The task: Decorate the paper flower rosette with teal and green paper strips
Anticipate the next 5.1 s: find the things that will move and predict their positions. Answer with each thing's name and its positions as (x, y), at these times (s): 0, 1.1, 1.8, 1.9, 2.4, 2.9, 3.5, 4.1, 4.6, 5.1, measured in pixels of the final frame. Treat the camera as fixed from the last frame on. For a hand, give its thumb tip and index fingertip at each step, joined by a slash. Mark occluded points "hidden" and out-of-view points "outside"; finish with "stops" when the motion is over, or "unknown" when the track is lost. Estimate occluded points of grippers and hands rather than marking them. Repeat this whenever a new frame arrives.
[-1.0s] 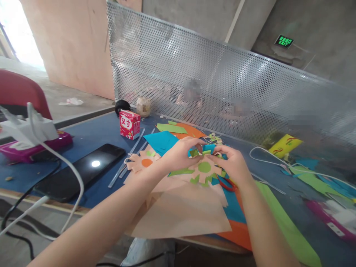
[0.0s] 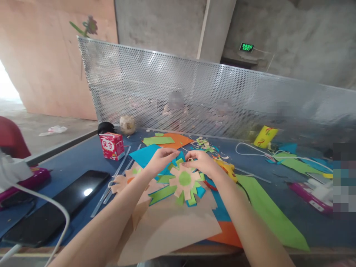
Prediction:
peach, green and teal paper flower rosette: (185, 179) (184, 177) (185, 177) (186, 177) (186, 173) (175, 152) (179, 153) (187, 155) (188, 154) (184, 154)
left hand: (180, 152)/(181, 158) (183, 159)/(181, 156) (180, 154)/(180, 155) (181, 155)/(180, 154) (185, 165)/(181, 164) (169, 148)/(165, 152) (171, 150)/(169, 153) (169, 149)/(169, 149) (169, 147)/(168, 147) (181, 160)/(181, 158)
right hand: (183, 165)/(185, 163) (183, 163)/(186, 160) (184, 163)/(185, 162) (185, 163)/(185, 161) (185, 159)/(187, 151) (190, 152)/(188, 152) (181, 160)/(181, 155) (192, 158)/(192, 159) (193, 157)/(193, 159) (191, 158)/(190, 155)

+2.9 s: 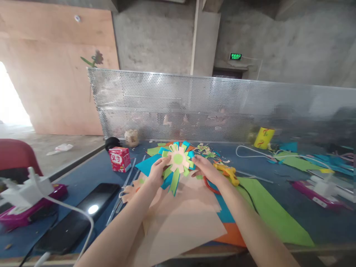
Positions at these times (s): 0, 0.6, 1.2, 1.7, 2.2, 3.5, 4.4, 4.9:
peach, green and teal paper flower rosette: (177, 159) (181, 160) (188, 162) (190, 160) (186, 161) (181, 167) (177, 172) (177, 172)
left hand: (172, 156)/(168, 160) (173, 158)/(172, 161) (172, 158)/(171, 158) (172, 156)/(171, 155) (183, 166)/(183, 164) (175, 164)/(180, 162) (172, 168)/(174, 166) (173, 167)/(174, 167)
right hand: (191, 158)/(189, 158) (184, 166)/(183, 162) (193, 164)/(193, 165) (194, 163)/(194, 165) (192, 164)/(192, 162) (186, 176)/(185, 164) (184, 178)/(182, 167) (186, 174)/(181, 167)

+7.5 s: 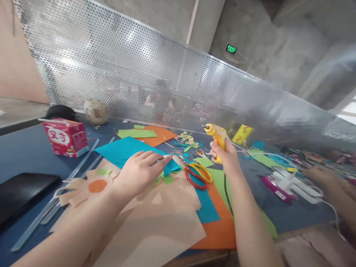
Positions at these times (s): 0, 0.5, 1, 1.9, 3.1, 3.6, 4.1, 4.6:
yellow hot glue gun: (217, 136) (201, 150) (200, 150) (201, 148) (200, 148) (214, 155) (208, 158) (226, 163)
left hand: (163, 165)/(170, 159) (164, 164)/(170, 156) (163, 164)/(170, 156) (163, 164)/(169, 156) (162, 163)/(169, 154) (164, 159)/(168, 152) (167, 159)/(164, 160) (169, 157)/(166, 155)
right hand: (210, 142)/(213, 141) (202, 158)/(209, 151) (203, 157)/(210, 151) (205, 155)/(210, 148) (204, 155)/(209, 151) (214, 151)/(215, 160) (213, 156)/(218, 155) (169, 167)/(170, 163)

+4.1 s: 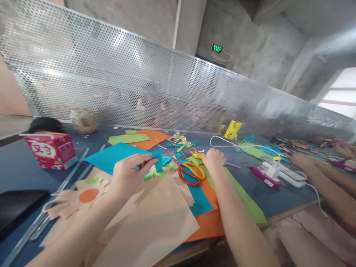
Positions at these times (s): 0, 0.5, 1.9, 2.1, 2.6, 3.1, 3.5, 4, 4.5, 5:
peach, green and teal paper flower rosette: (156, 164) (158, 165) (160, 164) (159, 164) (165, 174) (169, 177) (171, 178) (170, 180) stops
yellow hot glue gun: (199, 156) (207, 159) stops
left hand: (156, 161)/(154, 163) (159, 159)/(156, 158) (149, 155)/(153, 154) (147, 154)/(150, 153) (144, 148)/(147, 151) (150, 159)/(153, 160) (151, 162)/(154, 162) (156, 164)/(154, 166) (158, 167)/(154, 168) (156, 168)/(155, 167)
right hand: (204, 154)/(210, 152) (161, 169)/(162, 165) (177, 160)/(175, 160) (176, 160)/(175, 156) (173, 157)/(180, 138) (175, 159)/(179, 143) (178, 159)/(180, 146) (180, 163)/(185, 147) (179, 162)/(182, 159) (179, 162)/(182, 153)

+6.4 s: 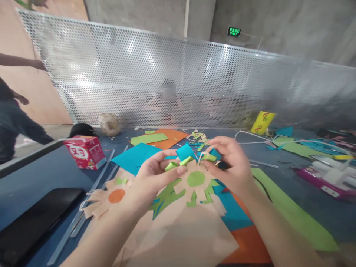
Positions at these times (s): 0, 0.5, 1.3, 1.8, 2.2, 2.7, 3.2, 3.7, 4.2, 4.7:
peach, green and teal paper flower rosette: (195, 179) (193, 179) (192, 177) (190, 175) (189, 175) (189, 173) (189, 172) (188, 169) (191, 167) (210, 180)
left hand: (187, 168)/(180, 155) (186, 166)/(176, 156) (184, 162)/(176, 157) (175, 153)/(174, 150) (187, 167)/(176, 152) (181, 164)/(172, 144) (181, 165)/(174, 143) (178, 169)/(171, 140) (176, 158)/(168, 136) (179, 206)/(180, 153)
right hand: (204, 161)/(209, 146) (203, 164)/(206, 147) (202, 162)/(207, 149) (197, 163)/(200, 145) (197, 163)/(199, 146) (197, 162)/(198, 147) (198, 162)/(200, 146) (200, 163)/(204, 148) (200, 155)/(204, 144) (220, 169)/(223, 169)

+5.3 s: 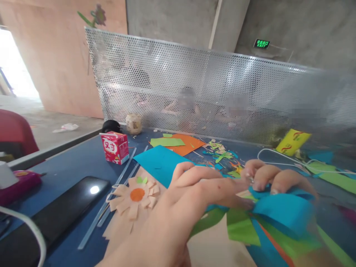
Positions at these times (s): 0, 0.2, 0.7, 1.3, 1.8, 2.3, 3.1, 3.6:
peach, green and teal paper flower rosette: (259, 214) (255, 208) (240, 194) (226, 207) (225, 205) (225, 203) (226, 204) (233, 181)
right hand: (276, 197)/(278, 199) (278, 196)/(274, 194) (245, 185)/(255, 179) (226, 187)/(224, 170) (226, 184)/(220, 167) (223, 183)/(217, 165) (224, 183)/(219, 164) (240, 167)/(236, 155)

